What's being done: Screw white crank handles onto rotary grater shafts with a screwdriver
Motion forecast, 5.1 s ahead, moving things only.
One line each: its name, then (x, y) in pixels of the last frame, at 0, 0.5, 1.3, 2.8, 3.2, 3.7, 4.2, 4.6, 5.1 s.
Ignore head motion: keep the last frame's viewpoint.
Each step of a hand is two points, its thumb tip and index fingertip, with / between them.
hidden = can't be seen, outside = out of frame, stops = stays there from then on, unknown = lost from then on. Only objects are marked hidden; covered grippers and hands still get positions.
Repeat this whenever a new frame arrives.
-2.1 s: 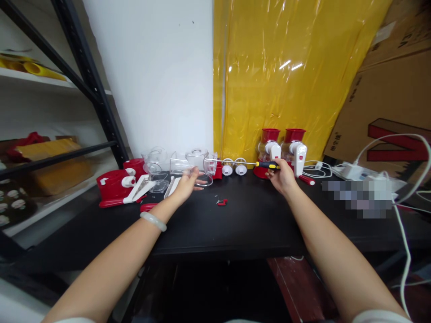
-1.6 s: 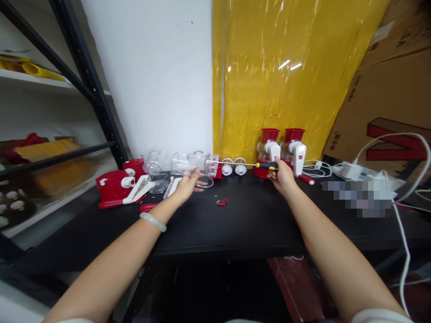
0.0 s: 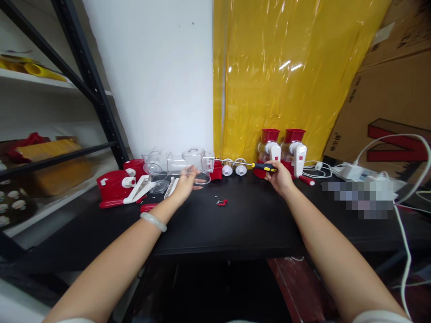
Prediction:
black and yellow screwdriver: (250, 164) (250, 166) (250, 165) (247, 164) (240, 170) (243, 177) (243, 177) (250, 170) (250, 171)
clear plastic grater housing: (191, 163) (191, 163) (191, 163) (186, 159) (185, 156) (190, 159) (183, 160) (191, 160) (199, 165)
left hand: (196, 166)/(195, 167) (196, 166)/(194, 167) (196, 165)/(194, 167) (192, 162)/(190, 161) (188, 160)/(183, 155) (194, 164)/(187, 159) (185, 159)/(185, 166) (197, 168)/(188, 163) (203, 171)/(195, 168)
right hand: (271, 162)/(269, 164) (270, 159)/(268, 166) (268, 163)/(269, 164) (264, 162)/(264, 165) (252, 181)/(249, 172) (254, 187)/(252, 181) (255, 186)/(253, 180) (257, 186)/(257, 180) (257, 185)/(258, 180)

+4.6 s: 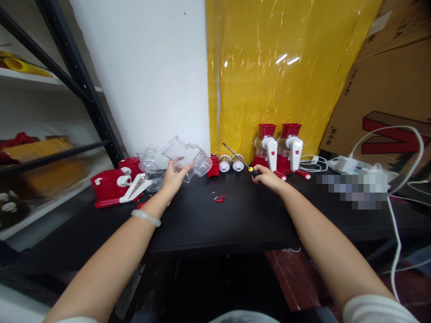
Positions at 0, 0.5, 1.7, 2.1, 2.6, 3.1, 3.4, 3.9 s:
black and yellow screwdriver: (247, 166) (247, 167) (256, 158) (251, 157) (258, 155) (261, 151) (265, 150) (272, 147)
clear plastic grater housing: (187, 157) (195, 163) (198, 165) (205, 166) (216, 171) (221, 176) (220, 174) (158, 148)
left hand: (193, 165)/(184, 160) (199, 168)/(191, 165) (192, 162)/(203, 172) (205, 166)/(208, 170) (209, 171)/(207, 170) (211, 192)/(209, 170) (210, 190)/(210, 175) (178, 158)/(152, 149)
right hand: (254, 181)/(254, 175) (254, 181)/(254, 175) (245, 168)/(252, 173) (234, 174)/(233, 160) (234, 173)/(237, 156) (236, 173)/(235, 161) (240, 166)/(239, 157) (254, 159)/(255, 164)

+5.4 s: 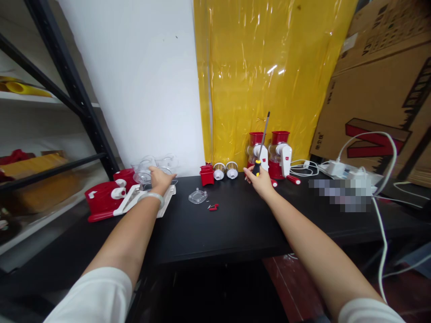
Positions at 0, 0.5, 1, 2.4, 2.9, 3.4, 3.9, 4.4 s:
black and yellow screwdriver: (259, 156) (260, 156) (260, 157) (251, 159) (231, 181) (231, 190) stops
small clear plastic cover: (197, 196) (197, 196) (197, 196) (197, 196) (197, 196) (197, 196) (203, 197) (208, 199)
right hand: (244, 169)/(248, 174) (244, 168)/(248, 174) (244, 168)/(248, 173) (239, 174)/(245, 177) (235, 193)/(241, 192) (236, 199)/(243, 196) stops

